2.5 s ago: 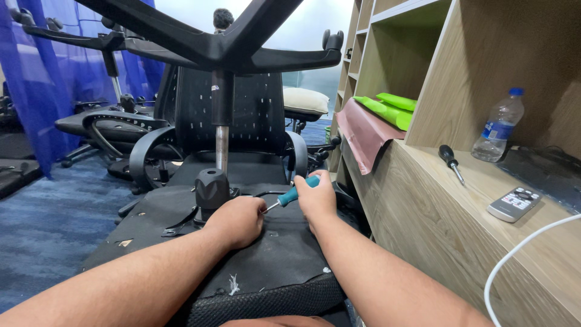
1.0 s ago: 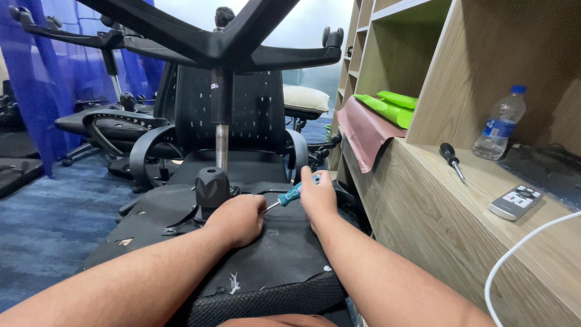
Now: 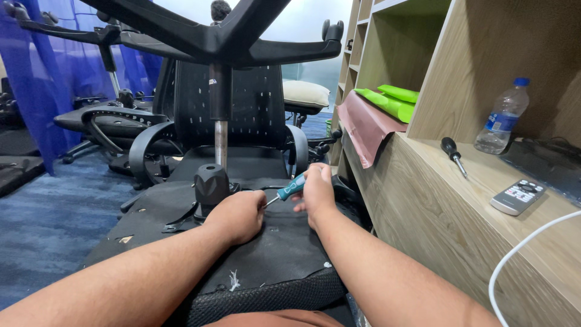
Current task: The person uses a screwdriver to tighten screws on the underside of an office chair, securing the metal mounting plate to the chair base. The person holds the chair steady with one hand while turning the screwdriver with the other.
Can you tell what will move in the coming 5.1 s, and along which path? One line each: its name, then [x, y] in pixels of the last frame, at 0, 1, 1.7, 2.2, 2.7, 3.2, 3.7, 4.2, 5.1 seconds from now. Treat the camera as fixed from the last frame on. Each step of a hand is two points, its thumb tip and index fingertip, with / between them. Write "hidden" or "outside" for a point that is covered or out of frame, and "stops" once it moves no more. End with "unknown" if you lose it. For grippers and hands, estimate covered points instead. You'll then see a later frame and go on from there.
teal-handled screwdriver: [288, 190] [286, 187] [295, 171] [285, 168] [277, 168] [277, 151] [244, 129] [236, 125] [256, 142]
left hand: [262, 209]/[262, 207] [261, 212]/[261, 211] [267, 192]/[271, 166] [193, 155]/[201, 162] [181, 155]/[206, 175] [191, 153]/[218, 167] [222, 161]/[227, 159] [222, 156]/[225, 156] [235, 162]/[232, 151]
right hand: [309, 167]/[309, 167] [302, 166]/[307, 160] [314, 153]/[327, 149] [302, 154]/[317, 147] [291, 154]/[310, 140] [299, 140]/[315, 135] [251, 109]/[266, 91] [237, 96]/[245, 95] [274, 143]/[274, 122]

